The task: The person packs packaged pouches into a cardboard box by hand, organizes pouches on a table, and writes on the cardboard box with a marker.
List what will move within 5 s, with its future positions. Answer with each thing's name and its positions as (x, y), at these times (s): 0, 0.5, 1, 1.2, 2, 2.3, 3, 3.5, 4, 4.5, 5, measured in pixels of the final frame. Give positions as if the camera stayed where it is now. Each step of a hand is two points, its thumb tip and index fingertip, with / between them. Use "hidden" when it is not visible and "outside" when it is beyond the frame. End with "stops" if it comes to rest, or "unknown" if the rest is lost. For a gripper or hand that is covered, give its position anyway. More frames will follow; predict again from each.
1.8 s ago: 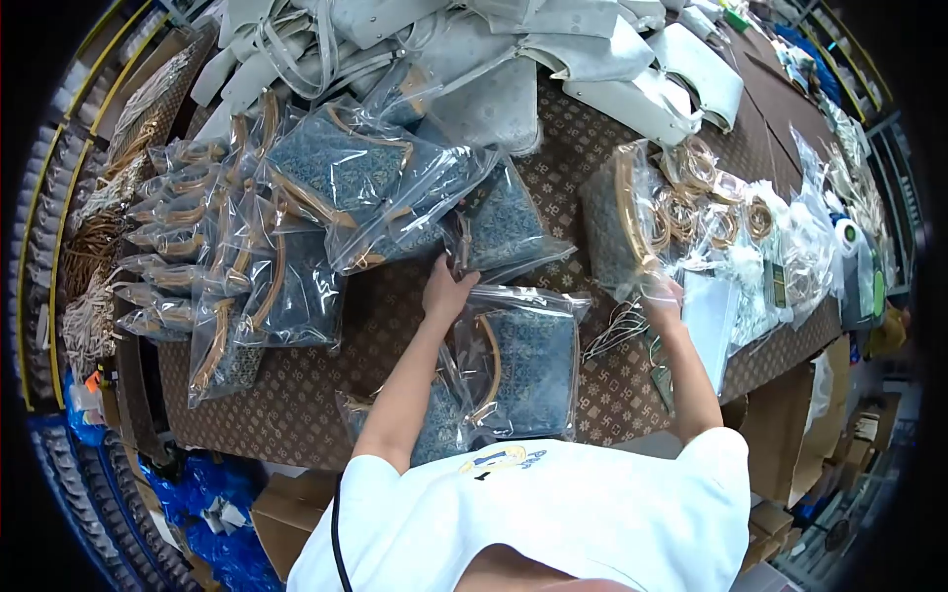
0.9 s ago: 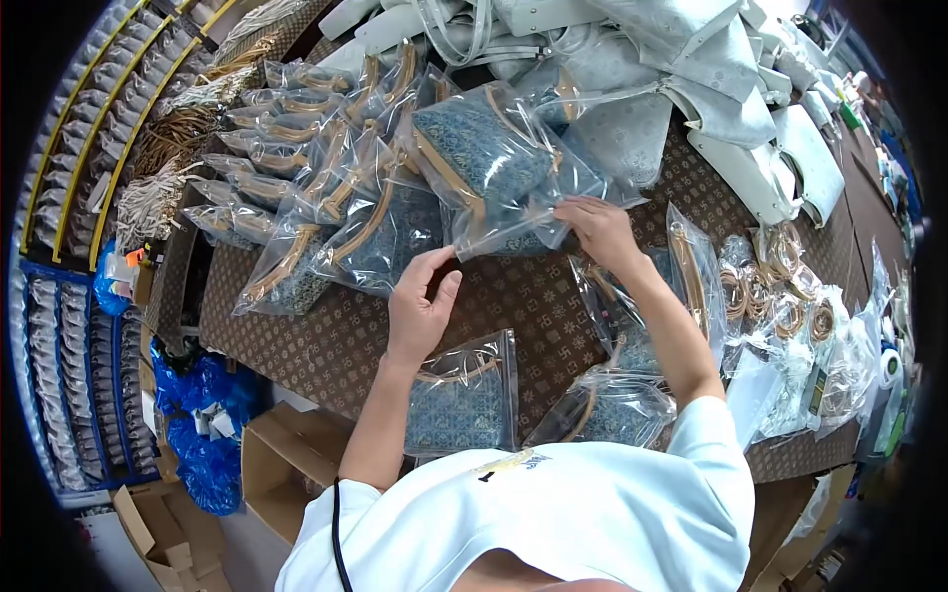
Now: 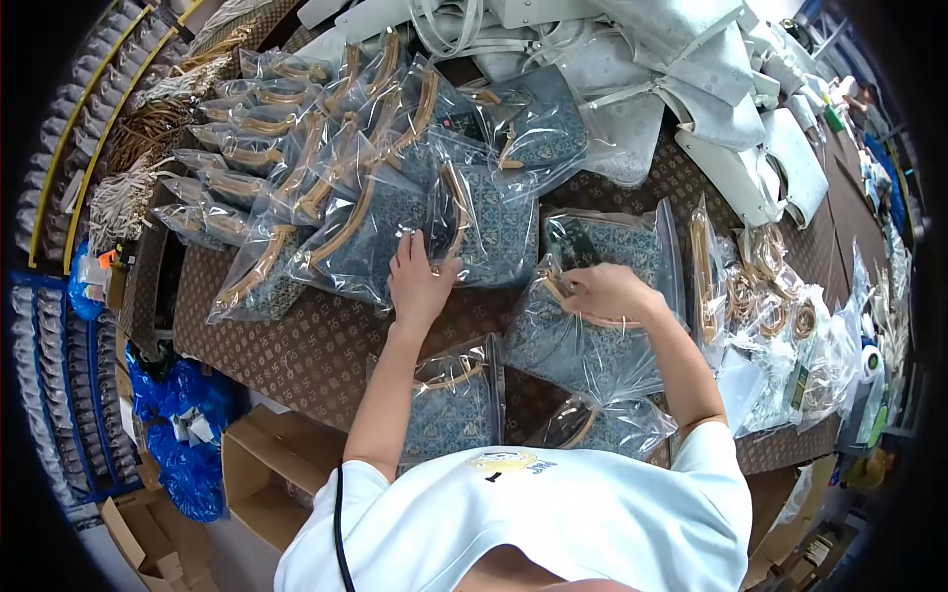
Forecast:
bagged blue pouch with tan trim: (530, 121) (567, 163) (613, 211) stops
bagged blue pouch with tan trim: (486, 222) (480, 216) (470, 272) (455, 330) (331, 315) stops
bagged blue pouch with tan trim: (363, 237) (363, 237) (363, 237) (363, 237) (470, 270) (383, 298) stops
bagged blue pouch with tan trim: (427, 115) (427, 115) (427, 115) (427, 115) (427, 115) (417, 145) (365, 166) stops
bagged blue pouch with tan trim: (329, 178) (329, 178) (329, 178) (329, 178) (329, 178) (329, 178) (323, 164) (224, 216) stops
bagged blue pouch with tan trim: (301, 160) (301, 160) (301, 160) (301, 160) (301, 160) (301, 160) (301, 160) (322, 165) (382, 170) (453, 180) (453, 180)
bagged blue pouch with tan trim: (385, 67) (385, 67) (385, 67) (385, 67) (385, 67) (385, 67) (385, 67) (385, 67) (385, 67) (450, 105) (433, 116)
bagged blue pouch with tan trim: (259, 274) (259, 274) (259, 274) (259, 274) (259, 274) (259, 274) (259, 274) (259, 274) (259, 274) (259, 274) (279, 292)
left hand: (458, 263)/(424, 234) (442, 255)/(407, 243) (477, 336)/(476, 318) (480, 389)/(476, 376) unknown
right hand: (565, 298)/(559, 262) (637, 176)/(625, 168) (546, 275)/(535, 250) (402, 303)/(374, 264) (542, 320)/(543, 286) (440, 161)/(453, 134) (388, 170)/(389, 158) (312, 211)/(301, 188) (335, 176)/(342, 139) (458, 114)/(466, 99) (305, 271)/(298, 266)

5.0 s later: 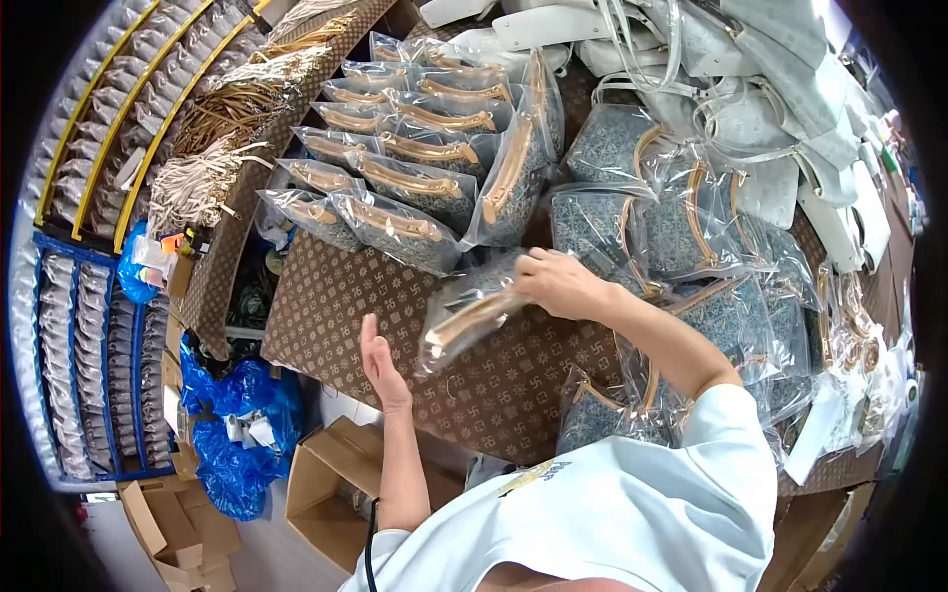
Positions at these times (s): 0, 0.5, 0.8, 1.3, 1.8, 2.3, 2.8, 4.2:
bagged blue pouch with tan trim: (471, 311) (526, 354) stops
bagged blue pouch with tan trim: (511, 175) (523, 160) (656, 255) (575, 229) (575, 229) (575, 229) (575, 229) hidden
bagged blue pouch with tan trim: (542, 92) (542, 92) (542, 92) (535, 93) (657, 182) stops
bagged blue pouch with tan trim: (415, 186) (415, 186) (415, 186) (415, 186) (415, 186) (415, 186) (441, 243) (487, 255)
left hand: (378, 343)/(366, 323) (491, 382)/(492, 370) (459, 376)/(461, 363) (424, 354)/(425, 342) (349, 285)/(352, 274) (336, 246)/(336, 231) (358, 220)/(358, 204) (408, 267)/(406, 248)
right hand: (535, 293)/(524, 286) (503, 213)/(500, 193) (723, 207)/(727, 192) (553, 113)/(561, 115) (463, 170)/(478, 135) (435, 235)/(436, 210) (471, 243)/(473, 216) (493, 101)/(494, 73)

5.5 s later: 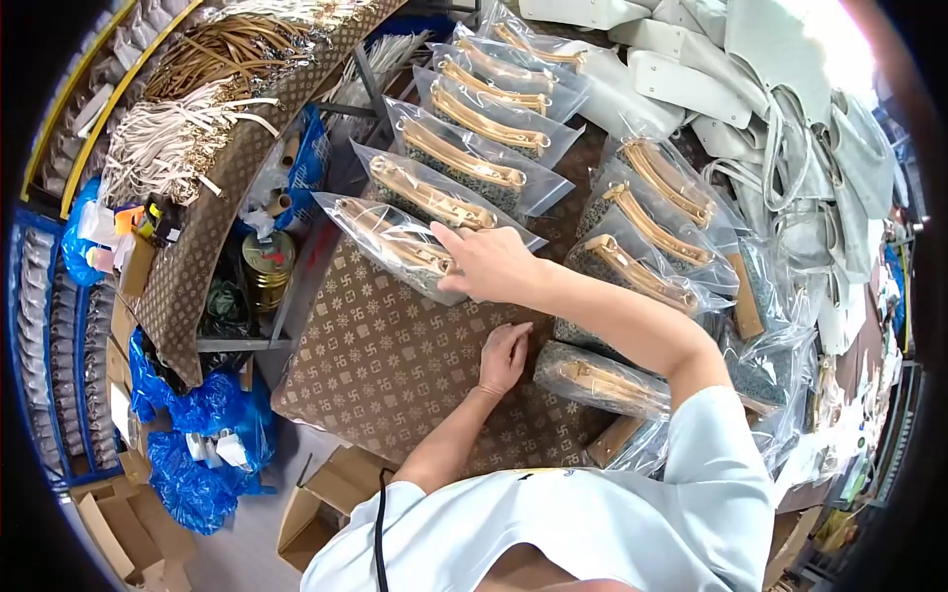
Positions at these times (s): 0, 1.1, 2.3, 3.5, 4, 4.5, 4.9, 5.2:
bagged blue pouch with tan trim: (675, 486) (675, 486) (675, 486) (675, 486) (675, 486) (672, 486) (675, 465) (681, 470)
bagged blue pouch with tan trim: (397, 247) (476, 308) stops
bagged blue pouch with tan trim: (462, 160) (459, 164) (518, 197) stops
bagged blue pouch with tan trim: (496, 92) (496, 92) (488, 98) (559, 128) hidden hidden hidden hidden
left hand: (521, 340)/(524, 326) (423, 332)/(401, 315) (430, 332)/(407, 314) (433, 333)/(413, 310) (466, 388)/(440, 358) (602, 501)/(624, 470) (607, 442)/(637, 424) (602, 472)/(623, 446)
right hand: (453, 281)/(451, 231) (507, 195)/(504, 161) (544, 126)/(552, 119) (694, 318)/(709, 280) (635, 515)/(684, 495) (643, 531)/(687, 506) (649, 492)/(690, 473) (649, 517)/(685, 497)

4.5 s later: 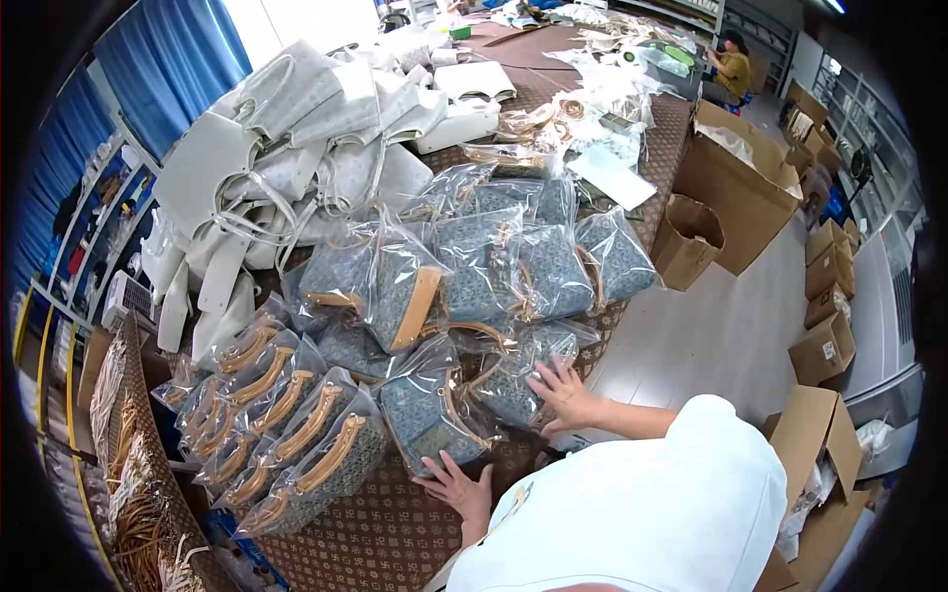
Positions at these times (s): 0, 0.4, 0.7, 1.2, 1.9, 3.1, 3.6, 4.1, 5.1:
bagged blue pouch with tan trim: (526, 377) (506, 366) (506, 364) (501, 376) hidden hidden hidden hidden hidden
left hand: (487, 470)/(439, 454) (420, 456)/(393, 435) (439, 471)/(404, 455) (395, 561)/(368, 553) outside outside outside outside outside
right hand: (547, 431)/(529, 379) (487, 427)/(481, 377) (521, 429)/(499, 391) (512, 426)/(490, 394) outside outside unknown

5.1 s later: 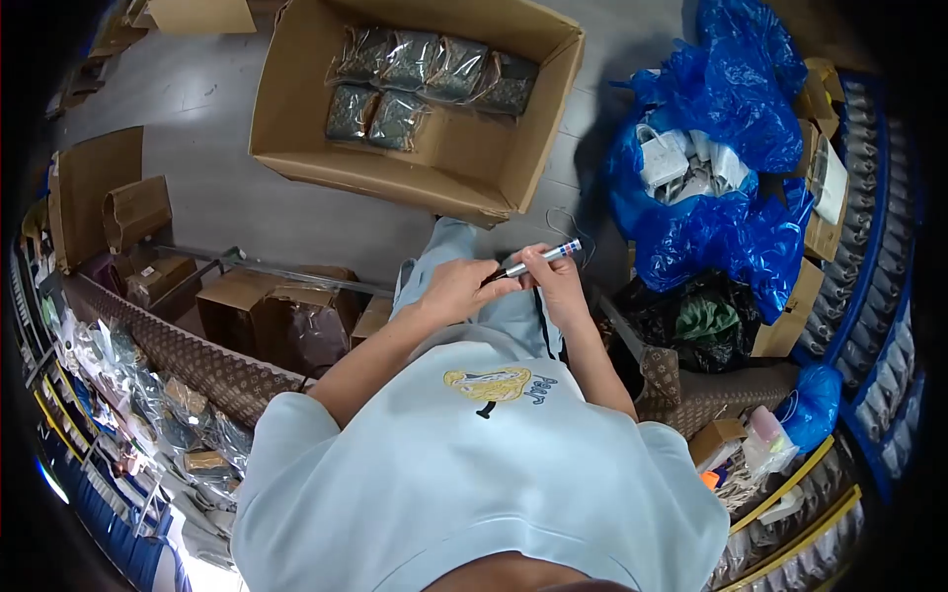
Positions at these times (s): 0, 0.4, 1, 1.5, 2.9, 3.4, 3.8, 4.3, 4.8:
white marker pen: (539, 260) (490, 195) (488, 180) (502, 180) (501, 198) stops
black marker cap: (493, 277) (475, 249) (458, 223) (448, 207) (447, 214) stops
left hand: (517, 288)/(487, 285) (485, 223)/(490, 255) (498, 210)/(498, 236) (451, 204)/(452, 191) (452, 211)/(455, 202) stops
right hand: (527, 253)/(518, 260) (472, 196)/(482, 214) (475, 171)/(491, 183) (483, 178)/(487, 180) (483, 199)/(489, 205) stops

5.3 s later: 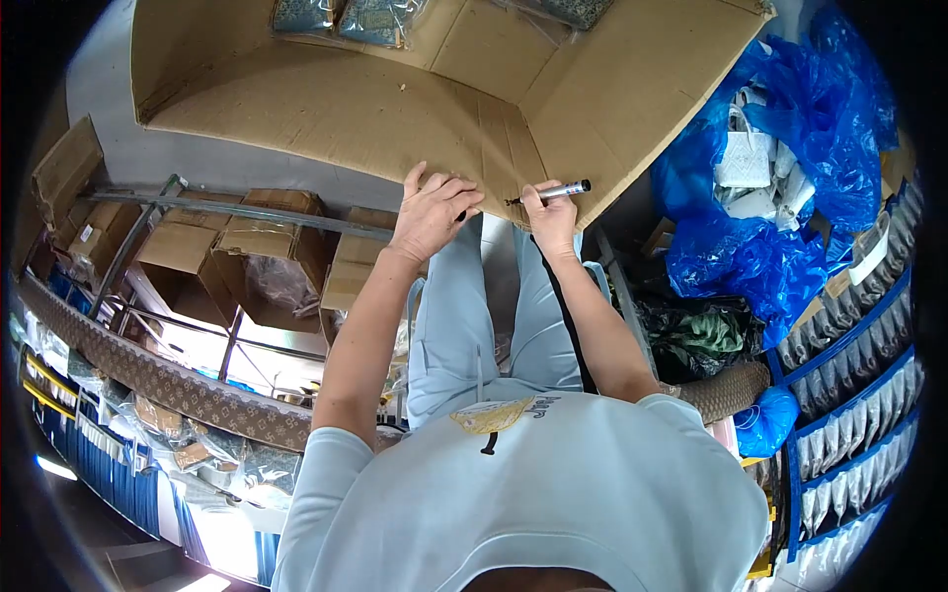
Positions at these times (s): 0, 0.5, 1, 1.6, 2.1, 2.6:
white marker pen: (551, 192) (572, 192) (629, 273) (705, 426) (649, 514) (647, 562)
black marker cap: (462, 216) (464, 211) (511, 260) (642, 426) (620, 510) (663, 572)
left hand: (472, 210)/(479, 197) (475, 206)/(480, 192) (529, 274)/(518, 233) (644, 431)/(681, 382) (650, 502)/(647, 486) (702, 556)/(717, 547)
right hand: (525, 188)/(530, 195) (544, 181)/(549, 191) (590, 261)/(597, 276) (673, 446)/(673, 444) (632, 524)/(636, 504) (643, 566)/(642, 556)

